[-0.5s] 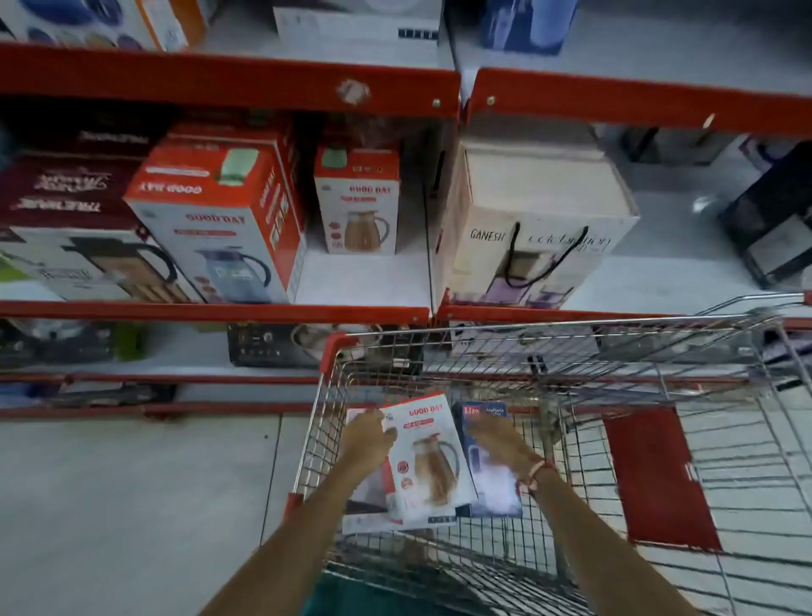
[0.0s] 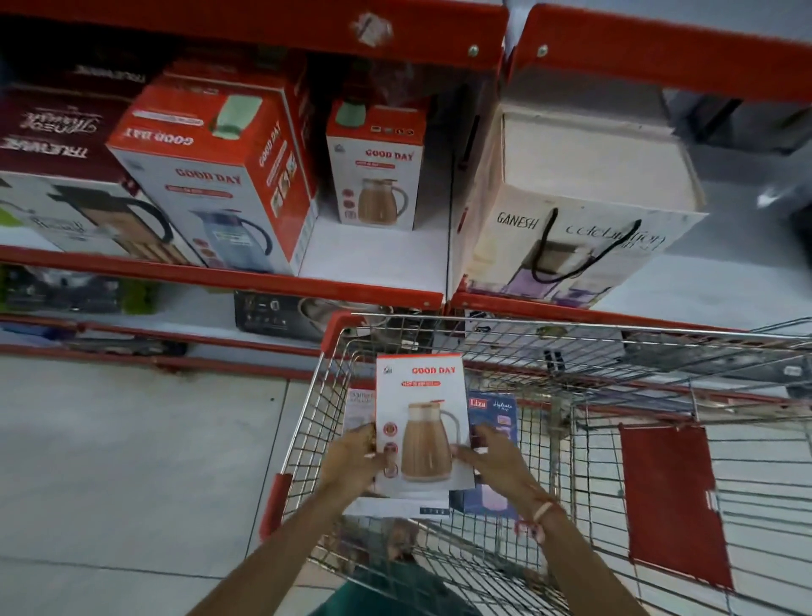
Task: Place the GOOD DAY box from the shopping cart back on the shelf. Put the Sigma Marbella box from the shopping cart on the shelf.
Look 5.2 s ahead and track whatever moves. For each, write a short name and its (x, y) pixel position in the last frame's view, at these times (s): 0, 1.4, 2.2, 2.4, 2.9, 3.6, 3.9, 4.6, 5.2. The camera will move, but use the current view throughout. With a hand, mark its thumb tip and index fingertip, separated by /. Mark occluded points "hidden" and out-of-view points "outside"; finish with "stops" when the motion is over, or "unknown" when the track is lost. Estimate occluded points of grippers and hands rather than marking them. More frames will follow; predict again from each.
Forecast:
small red and white GOOD DAY jug box: (422, 423) (364, 207) (364, 214) stops
Sigma Marbella casserole box: (376, 464) (376, 464) (392, 441) (393, 443) (389, 426) (360, 186) hidden outside outside
left hand: (396, 453)/(389, 432) (326, 257)/(311, 239) (357, 441)/(349, 430) (365, 451)/(355, 450) (334, 446)/(324, 428) (290, 265)/(251, 213) outside outside (373, 152)/(374, 133)
right hand: (448, 445)/(455, 441) (399, 272)/(416, 256) (426, 448)/(438, 434) (422, 461)/(434, 447) (462, 453)/(469, 416) (493, 279)/(546, 213) outside outside (492, 202)/(492, 189)

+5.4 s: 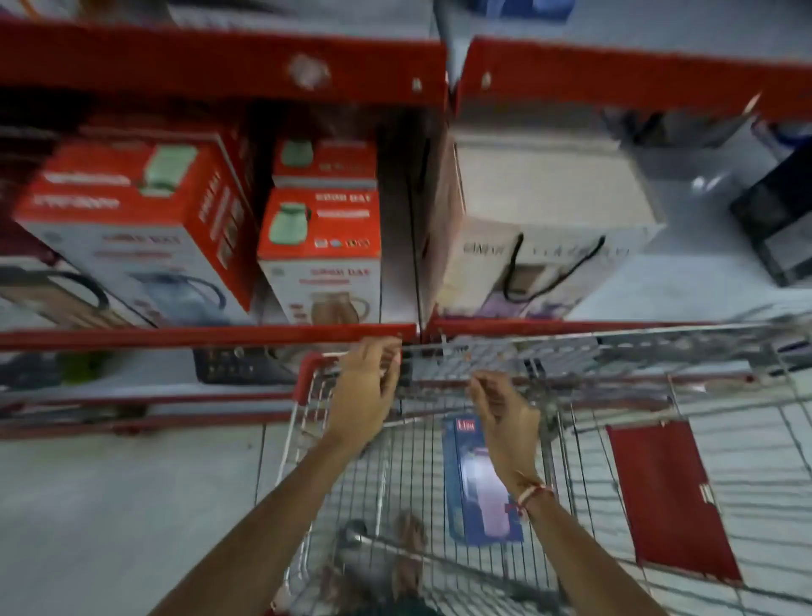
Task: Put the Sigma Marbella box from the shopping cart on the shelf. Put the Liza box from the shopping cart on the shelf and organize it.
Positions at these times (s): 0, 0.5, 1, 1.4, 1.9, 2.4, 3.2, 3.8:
Sigma Marbella casserole box: (304, 13) (304, 13) (304, 13) (304, 13) (304, 13) (304, 13) outside outside
blue Liza box with pink tumbler picture: (481, 480) (479, 475) (444, 465) (439, 441) outside outside outside outside
left hand: (394, 359)/(398, 347) (470, 506)/(456, 469) (413, 505)/(398, 447) (391, 505)/(380, 431) (513, 147)/outside outside outside outside
right hand: (475, 387)/(473, 384) (492, 465)/(492, 466) (478, 470)/(483, 428) (490, 459)/(496, 401) (739, 85)/outside outside (364, 1)/outside outside

